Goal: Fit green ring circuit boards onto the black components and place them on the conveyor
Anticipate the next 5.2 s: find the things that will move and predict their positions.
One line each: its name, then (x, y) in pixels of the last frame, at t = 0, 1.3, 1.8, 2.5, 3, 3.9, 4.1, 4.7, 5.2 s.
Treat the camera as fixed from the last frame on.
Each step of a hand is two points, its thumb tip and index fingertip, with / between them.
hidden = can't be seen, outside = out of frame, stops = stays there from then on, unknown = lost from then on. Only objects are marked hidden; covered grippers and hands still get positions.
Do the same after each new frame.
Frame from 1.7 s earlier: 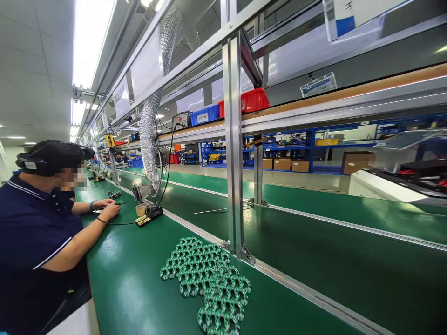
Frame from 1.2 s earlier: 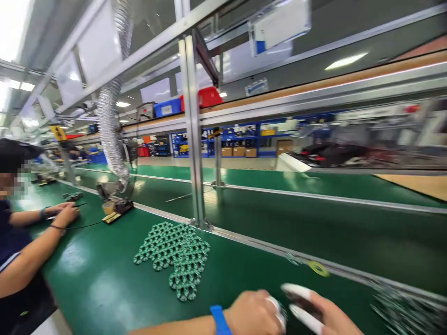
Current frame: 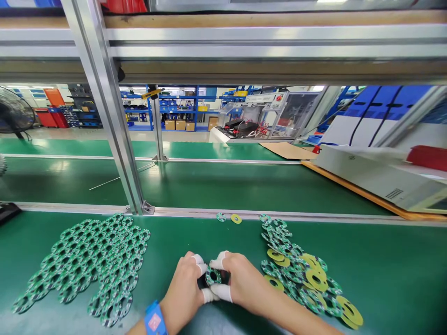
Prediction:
black round component: (213, 282) (214, 283) (213, 283) (213, 282) (188, 248) (153, 200) stops
green ring circuit board: (213, 276) (213, 278) (213, 277) (214, 278) (189, 243) (153, 195) stops
black round component: hidden hidden outside outside (215, 321) (210, 282) (209, 281) (210, 281) (218, 295)
green ring circuit board: hidden hidden hidden hidden hidden (274, 286) (274, 286) (270, 278) (225, 271)
left hand: (220, 288)/(211, 281) (208, 276)/(207, 273) (209, 256)/(208, 268) (218, 290)/(219, 281) (180, 202)/(178, 192) (214, 299)/(218, 280) (212, 297)/(216, 281) (211, 298)/(216, 273) (212, 262)/(214, 280)
right hand: (212, 291)/(215, 284) (217, 293)/(216, 288) (223, 284)/(217, 256) (226, 285)/(228, 283) outside (221, 294)/(219, 303) (215, 329)/(216, 330) (279, 283)/(272, 280) (223, 266)/(218, 269)

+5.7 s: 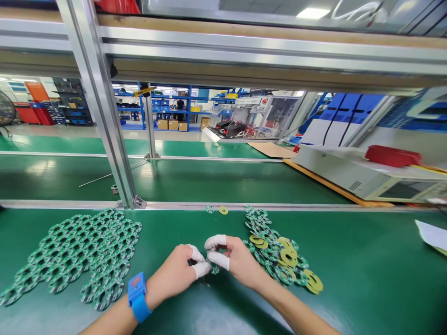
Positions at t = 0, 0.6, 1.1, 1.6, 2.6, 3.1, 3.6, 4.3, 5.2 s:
black round component: (207, 267) (198, 260) (193, 261) (190, 259) (207, 257) (177, 195) (103, 183) stops
green ring circuit board: (212, 263) (212, 242) (194, 256) (193, 255) (205, 253) (181, 192) (148, 187) stops
green ring circuit board: hidden hidden hidden hidden hidden hidden hidden (248, 246) (224, 254)
left hand: (208, 266)/(202, 277) (207, 260)/(198, 255) (203, 273)/(192, 261) (204, 269)/(192, 263) (195, 271)/(200, 272) (186, 206)/(185, 202) (192, 263)/(201, 231) (202, 270)/(205, 260) (201, 268)/(199, 249)
right hand: (208, 254)/(207, 252) (210, 252)/(206, 236) (201, 269)/(193, 255) (202, 266)/(195, 252) (205, 266)/(194, 250) unknown

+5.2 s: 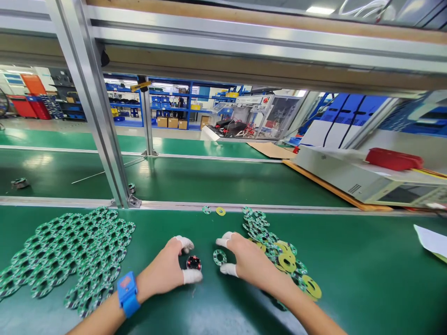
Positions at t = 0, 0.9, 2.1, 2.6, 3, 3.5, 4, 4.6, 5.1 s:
black round component: (193, 263) (185, 261) (202, 260) (197, 271) (165, 188) (146, 190) stops
green ring circuit board: (219, 258) (193, 261) (198, 259) (197, 266) (165, 185) (146, 187) stops
left hand: (195, 272)/(193, 251) (200, 275)/(187, 264) (185, 280)/(192, 281) (193, 283)/(198, 256) (170, 194)/(169, 183) (197, 280)/(204, 247) (190, 274)/(197, 266) (188, 248)/(192, 249) (203, 279)/(190, 258)
right hand: (226, 268)/(216, 245) (195, 272)/(193, 259) (202, 273)/(190, 257) (198, 309)/(198, 317) unknown

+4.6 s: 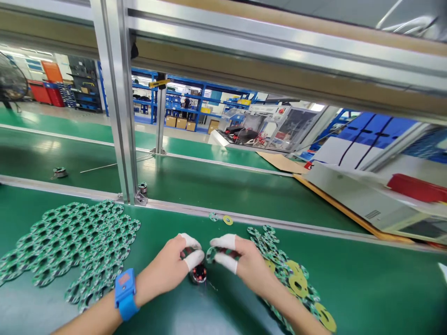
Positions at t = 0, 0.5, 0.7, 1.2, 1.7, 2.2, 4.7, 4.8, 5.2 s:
black round component: (199, 274) (198, 273) (195, 273) (195, 273) (195, 272) (201, 277) (103, 197) stops
green ring circuit board: (211, 254) (212, 260) (198, 269) (199, 267) (199, 267) (202, 273) (102, 192) stops
left hand: (196, 257)/(199, 258) (207, 292)/(195, 267) (205, 284)/(192, 272) (204, 280)/(192, 273) (205, 281)/(192, 274) (190, 281)/(203, 274) unknown
right hand: (218, 250)/(212, 244) (212, 265)/(208, 256) (203, 277)/(196, 262) (201, 275)/(197, 258) (199, 274)/(196, 262) (196, 273)/(193, 266) unknown

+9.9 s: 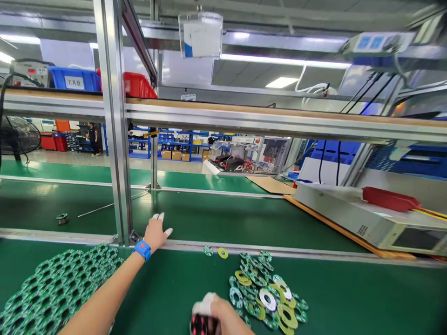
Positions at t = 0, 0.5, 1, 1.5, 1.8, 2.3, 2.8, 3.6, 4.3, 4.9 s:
black round component: (167, 278) (143, 233) stops
green ring circuit board: (165, 267) (144, 229) stops
black round component: (201, 325) (186, 313) (188, 314) stops
green ring circuit board: hidden hidden hidden hidden (234, 312) (227, 308) (204, 296) (193, 308) stops
left hand: (168, 235)/(167, 220) (190, 334)/(199, 302) (188, 326)/(199, 306) (190, 327)/(201, 308) (180, 317)/(195, 291) (189, 297)/(194, 289) (197, 312)/(195, 301) (201, 325)/(186, 317) (201, 323)/(187, 313) (202, 323)/(191, 315)
right hand: outside/(193, 324) (198, 324)/(186, 319) outside (218, 304)/(211, 308) (242, 317)/(226, 315) (228, 311)/(227, 301) (201, 294)/(201, 291) (194, 323)/(190, 301) (194, 318)/(187, 308) (199, 321)/(192, 316)

